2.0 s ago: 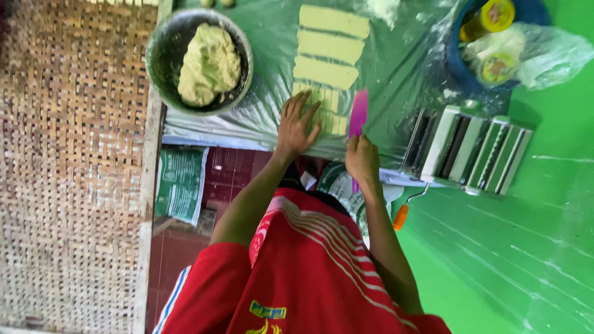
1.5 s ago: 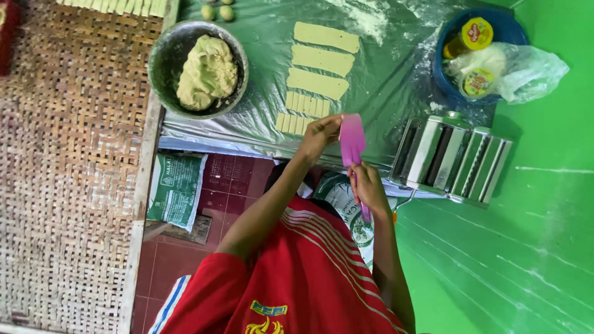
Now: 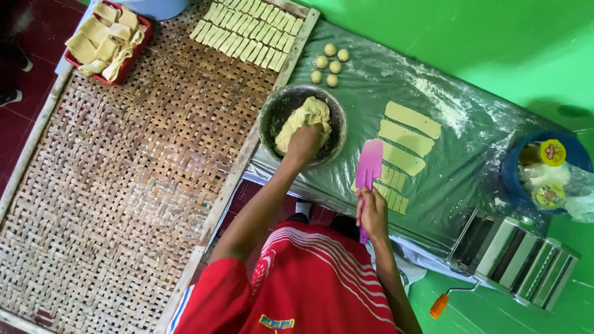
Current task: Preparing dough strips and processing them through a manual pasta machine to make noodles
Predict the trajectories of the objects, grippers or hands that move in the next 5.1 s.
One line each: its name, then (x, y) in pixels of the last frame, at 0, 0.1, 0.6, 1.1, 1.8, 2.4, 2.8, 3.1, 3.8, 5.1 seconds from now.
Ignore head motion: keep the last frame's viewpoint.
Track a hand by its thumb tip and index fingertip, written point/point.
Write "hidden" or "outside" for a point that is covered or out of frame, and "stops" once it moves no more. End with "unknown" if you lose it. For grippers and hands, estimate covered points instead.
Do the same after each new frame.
pink plastic spatula: (368, 178) (371, 176) (378, 177) (390, 179) (376, 178) (374, 178) (372, 189) (372, 190) (374, 184) (387, 177)
left hand: (317, 135)/(322, 133) (315, 138)/(319, 137) (311, 151)/(311, 150) (314, 152)/(312, 154) (367, 180)/(370, 179) (370, 161)/(374, 158) (370, 162)/(374, 158) (369, 161)/(373, 157) (368, 170)/(370, 163) (312, 145)/(307, 142)
right hand: (367, 190)/(358, 198) (368, 189)/(358, 197) (375, 190)/(365, 197) (387, 193)/(377, 196) (371, 182)/(371, 190) (370, 184)/(369, 191) (365, 197)/(366, 205) (365, 197)/(366, 205) (368, 192)/(369, 199) (382, 189)/(374, 192)

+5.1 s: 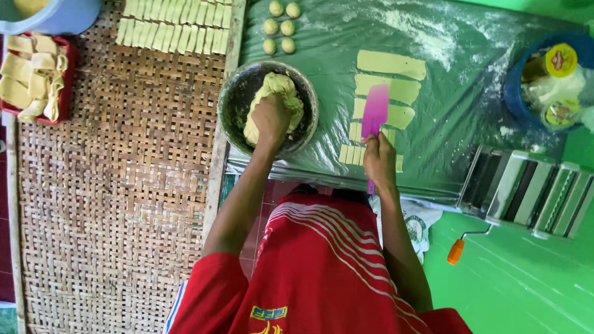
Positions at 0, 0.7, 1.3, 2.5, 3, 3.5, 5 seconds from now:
pink plastic spatula: (373, 125) (368, 130) (367, 128) (366, 136) (372, 130) stops
left hand: (287, 109)/(280, 106) (331, 126)/(337, 121) (349, 117)/(357, 105) (357, 117)/(356, 103) (358, 119)/(362, 108) (362, 123)/(367, 108) (358, 125)/(367, 108)

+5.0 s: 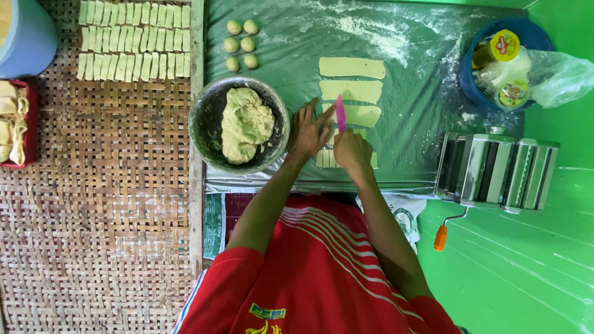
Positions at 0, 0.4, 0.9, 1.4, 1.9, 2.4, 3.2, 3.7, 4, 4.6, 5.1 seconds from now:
pink plastic spatula: (342, 126) (347, 128) (348, 128) (348, 127) (351, 149) (350, 127) (356, 130) (354, 130) (357, 142) (355, 133) (362, 128)
left hand: (329, 125)/(335, 108) (337, 132)/(341, 110) (339, 134)/(340, 110) (339, 134)/(340, 109) (339, 134)/(340, 110) (338, 135)/(340, 111) (344, 143)/(349, 119) stops
right hand: (338, 136)/(343, 144) (347, 136)/(349, 144) (344, 139)/(348, 144) (343, 137)/(348, 145) (347, 157)/(351, 165) (347, 133)/(350, 142) (352, 139)/(356, 146) (351, 139)/(355, 146) (351, 151)/(356, 159) (352, 141)/(355, 149) (361, 134)/(363, 140)

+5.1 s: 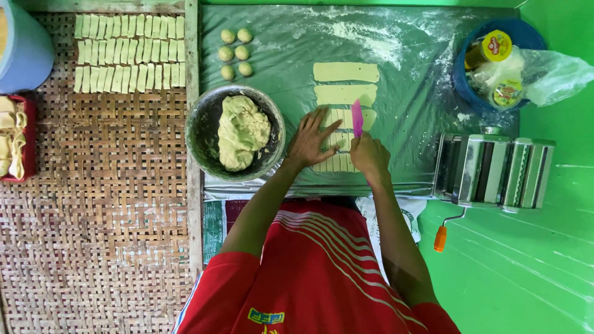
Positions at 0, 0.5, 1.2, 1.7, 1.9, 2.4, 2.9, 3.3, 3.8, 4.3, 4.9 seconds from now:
pink plastic spatula: (358, 131) (358, 134) (359, 137) (363, 153) (361, 141) (365, 139) (368, 135) (372, 134) (371, 132) (372, 144) (374, 132)
left hand: (340, 147)/(343, 120) (340, 146)/(342, 121) (339, 145)/(340, 118) (339, 143)/(338, 116) (339, 143)/(337, 116) (337, 142)/(335, 115) (350, 137)/(354, 117) (360, 129)/(363, 113) (366, 133)/(367, 114) (360, 124)/(362, 111) (359, 122)/(355, 107)
right hand: (357, 137)/(360, 143) (357, 141)/(360, 149) (357, 145)/(358, 155) (360, 160)/(364, 168) (358, 149)/(360, 158) (363, 146)/(364, 154) (366, 144)/(368, 150) (368, 142)/(370, 148) (366, 140)/(368, 150) (368, 155)/(370, 164) (370, 141)/(370, 153)

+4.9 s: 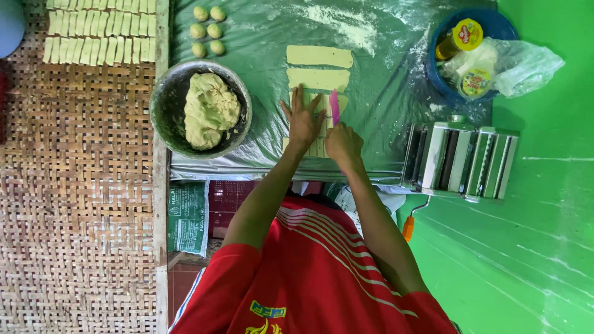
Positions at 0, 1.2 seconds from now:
left hand: (324, 110)/(321, 95) (332, 112)/(335, 97)

